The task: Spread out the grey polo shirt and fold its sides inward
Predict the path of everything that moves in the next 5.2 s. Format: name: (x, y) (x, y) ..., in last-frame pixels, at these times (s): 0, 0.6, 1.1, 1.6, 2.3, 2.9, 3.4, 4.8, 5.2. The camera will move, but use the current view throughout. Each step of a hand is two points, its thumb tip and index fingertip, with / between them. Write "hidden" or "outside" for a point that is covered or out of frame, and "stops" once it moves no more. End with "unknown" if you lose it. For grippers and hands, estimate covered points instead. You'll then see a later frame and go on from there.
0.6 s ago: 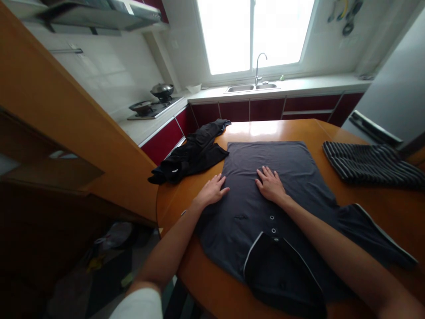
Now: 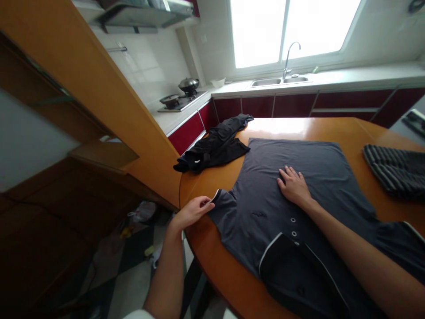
grey polo shirt: (297, 211) (297, 212) (298, 203) (299, 204) (301, 203) (302, 205) (301, 205) stops
left hand: (215, 203)/(215, 207) (242, 177)/(242, 171) (235, 194)/(235, 189) (237, 185)/(234, 189) (235, 190)/(236, 189) (237, 187)/(237, 189) (237, 187)/(237, 189) (234, 183)/(239, 186) (240, 189)/(237, 189)
right hand: (278, 179)/(279, 170) (279, 179)/(278, 172) (261, 220)/(256, 215) (261, 218)/(257, 221) (253, 195)/(248, 184) (247, 207)/(244, 200) (227, 242)/(229, 242) (246, 190)/(244, 184) (246, 197)/(250, 180)

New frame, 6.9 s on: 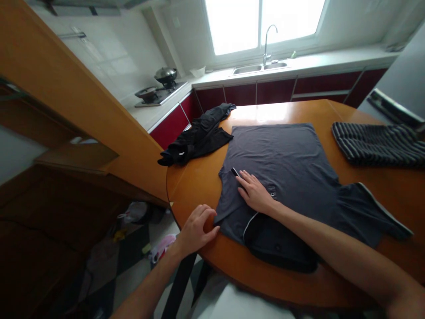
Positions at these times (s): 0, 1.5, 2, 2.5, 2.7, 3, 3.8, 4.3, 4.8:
grey polo shirt: (279, 184) (279, 182) (278, 183) (277, 182) (277, 181) (277, 181) (273, 177) (264, 170) (266, 172)
left hand: (215, 224)/(217, 217) (227, 182)/(225, 169) (222, 174)/(223, 168) (216, 166)/(221, 159) (229, 176)/(236, 168) (230, 177)/(232, 167) (236, 188)/(241, 173) (302, 188)/(314, 182) (334, 191)/(341, 178)
right hand: (239, 188)/(235, 177) (240, 193)/(233, 180) (240, 193)/(233, 180) (240, 193)/(233, 180) (239, 193)/(233, 179) (239, 192)/(233, 179) (314, 179)/(307, 166) (386, 207)/(390, 214) (400, 215)/(396, 217)

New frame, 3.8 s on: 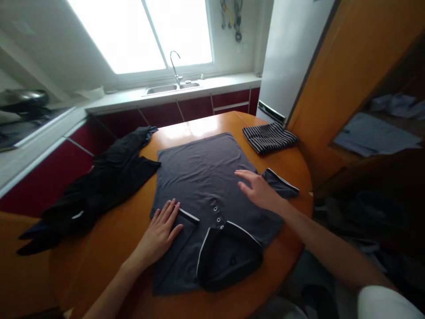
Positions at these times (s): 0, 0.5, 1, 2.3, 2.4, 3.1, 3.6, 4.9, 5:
grey polo shirt: (209, 197) (205, 189) stops
left hand: (181, 224)/(181, 204) (236, 194)/(244, 184) (260, 183)/(261, 171) (250, 176)/(254, 168) (250, 175)/(253, 167) (261, 193)/(266, 180) (246, 214)/(252, 209) (257, 187)/(260, 175) (256, 186)/(260, 175)
right hand: (240, 183)/(233, 174) (288, 180)/(291, 183) (294, 182)/(294, 185) (276, 208)/(274, 205) (279, 211)/(277, 206) (296, 215)/(284, 202) (284, 217)/(283, 202) (274, 212)/(271, 195) (265, 208)/(263, 190)

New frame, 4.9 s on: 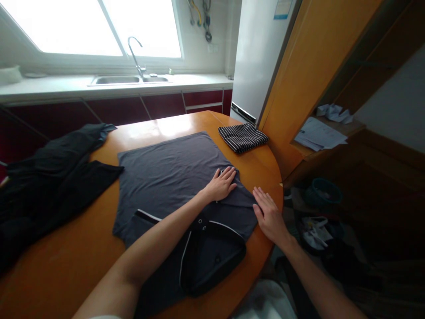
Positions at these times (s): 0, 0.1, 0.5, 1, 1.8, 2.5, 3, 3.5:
grey polo shirt: (185, 195) (184, 195) (184, 196) (184, 194) (187, 195) (197, 204) (191, 199) (191, 199)
left hand: (236, 185)/(238, 172) (235, 184)/(238, 173) (229, 176)/(233, 169) (226, 173)/(224, 171) (225, 173)/(224, 170) (217, 171)/(218, 167) (142, 200)/(147, 196) (128, 202)/(133, 197)
right hand: (253, 206)/(249, 190) (245, 203)/(242, 186) (242, 209)/(236, 198) (234, 195)/(231, 196) (226, 188)/(233, 175) (241, 170)/(240, 165) (234, 170)/(228, 163) (235, 169)/(231, 165)

